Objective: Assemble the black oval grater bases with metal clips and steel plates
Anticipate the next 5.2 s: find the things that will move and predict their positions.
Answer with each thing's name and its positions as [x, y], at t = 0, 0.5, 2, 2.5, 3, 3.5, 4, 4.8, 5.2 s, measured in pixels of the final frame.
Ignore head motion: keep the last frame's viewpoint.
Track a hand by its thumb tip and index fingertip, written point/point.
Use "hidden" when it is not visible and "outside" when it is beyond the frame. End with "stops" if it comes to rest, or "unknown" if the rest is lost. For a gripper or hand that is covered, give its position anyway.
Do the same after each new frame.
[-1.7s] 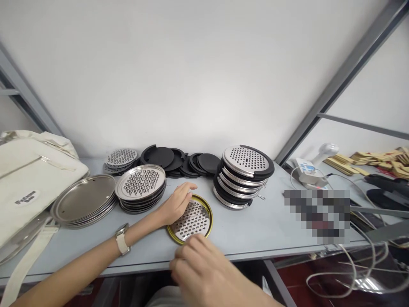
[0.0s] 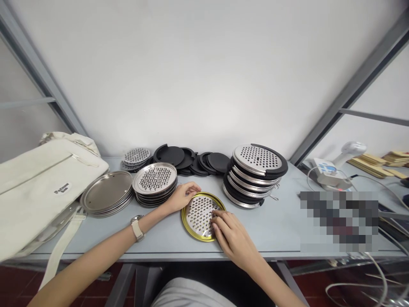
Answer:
gold-rimmed metal tray with perforated insert: [203, 217] [204, 217] [212, 228] [215, 227] [216, 225] stops
left hand: [196, 193]/[201, 192] [197, 193]/[201, 192] [205, 204]/[211, 198] [206, 201]/[206, 198] [207, 203]/[208, 198] [206, 206]/[209, 198] [204, 210]/[208, 198] [204, 207]/[207, 199] [208, 201]/[206, 196]
right hand: [217, 228]/[210, 226] [217, 226]/[211, 224] [211, 242]/[204, 220] [211, 241]/[206, 214] [212, 239]/[206, 213] [214, 241]/[206, 214] [214, 243]/[206, 216] [215, 243]/[206, 217] [214, 240]/[207, 214]

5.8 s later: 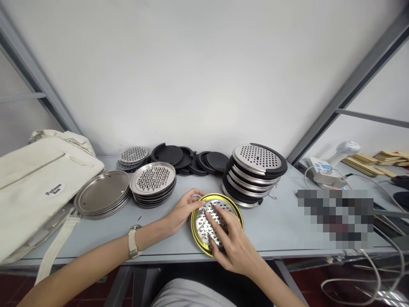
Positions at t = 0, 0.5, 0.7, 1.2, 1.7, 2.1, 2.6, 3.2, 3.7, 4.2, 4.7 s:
gold-rimmed metal tray with perforated insert: [217, 225] [216, 224] [216, 223] [219, 222] [220, 224] [219, 222] [214, 220] [208, 215] [207, 215] [208, 216] [204, 212]
left hand: [206, 202]/[204, 197] [207, 202]/[204, 197] [207, 201]/[205, 198] [209, 202]/[209, 202] [209, 200]/[209, 200] [208, 199]/[209, 201] [205, 194]/[206, 197] [199, 188]/[197, 195] [193, 190]/[197, 188] [203, 213]/[221, 207] [202, 208]/[216, 205]
right hand: [215, 239]/[208, 215] [211, 235]/[209, 203] [209, 233]/[205, 203] [210, 233]/[209, 202] [211, 229]/[210, 201] [210, 228]/[207, 200] [209, 225]/[209, 197] [210, 227]/[201, 204] [226, 215]/[224, 196] [234, 216]/[230, 197] [218, 218]/[213, 211]

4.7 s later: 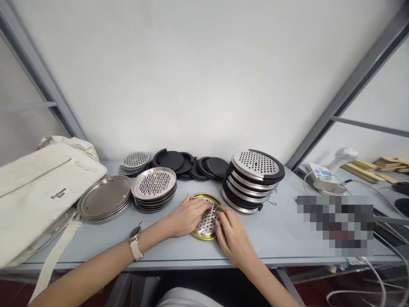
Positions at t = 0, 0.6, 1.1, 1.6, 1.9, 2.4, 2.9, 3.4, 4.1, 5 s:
perforated steel plate: [154, 184] [154, 184] [156, 181] [167, 170] [201, 203] [205, 206] [204, 211] [203, 212] [204, 213] [205, 218]
left hand: [202, 213]/[216, 211] [189, 194]/[198, 185] [165, 191]/[161, 194] [146, 165]/[148, 167] [182, 183]/[183, 188] [184, 205]/[186, 199] [183, 214]/[187, 203] [187, 222]/[199, 214] [190, 222]/[201, 210] [192, 226]/[202, 217]
right hand: [218, 224]/[213, 216] [217, 224]/[211, 223] [217, 224]/[212, 224] [220, 224]/[216, 208] [221, 227]/[226, 205] [226, 221]/[222, 204] [226, 221]/[220, 212] [224, 223]/[215, 216] [219, 223]/[212, 209] [217, 224]/[212, 206]

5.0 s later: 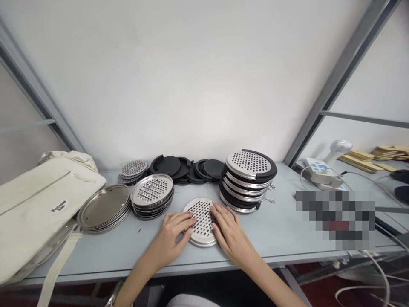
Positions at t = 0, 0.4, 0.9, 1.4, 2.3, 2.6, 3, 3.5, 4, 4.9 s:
perforated steel plate: [203, 221] [204, 223] [205, 223] [204, 222] [203, 221] [203, 221] [205, 221] [209, 219] [256, 222] [218, 230]
black oval grater base: [166, 165] [166, 165] [166, 165] [166, 165] [164, 165] [162, 162] [163, 145] [164, 182] [195, 224] [202, 220]
left hand: [190, 230]/[199, 220] [191, 232]/[200, 222] [190, 232]/[200, 225] [155, 159]/[156, 155] [152, 160]/[150, 161] [151, 161]/[150, 160] [151, 143]/[147, 142] [147, 170]/[147, 170] [188, 203]/[186, 205] [194, 199]/[192, 207]
right hand: [214, 226]/[209, 208] [212, 226]/[205, 209] [211, 231]/[201, 216] [211, 234]/[200, 217] [217, 219]/[227, 222] [216, 219]/[226, 222] [219, 218]/[229, 223] [224, 215]/[226, 216] [271, 210]/[270, 198] [233, 244]/[236, 217]

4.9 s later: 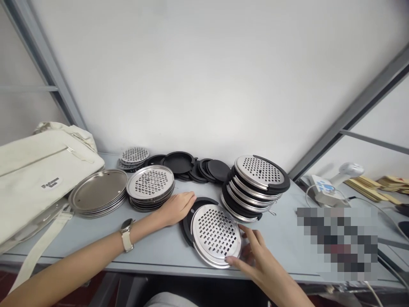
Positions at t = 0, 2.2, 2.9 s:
perforated steel plate: [216, 235] [209, 225] [209, 225]
right hand: [231, 253]/[236, 224] [275, 212]/[276, 211] [274, 203]/[276, 208]

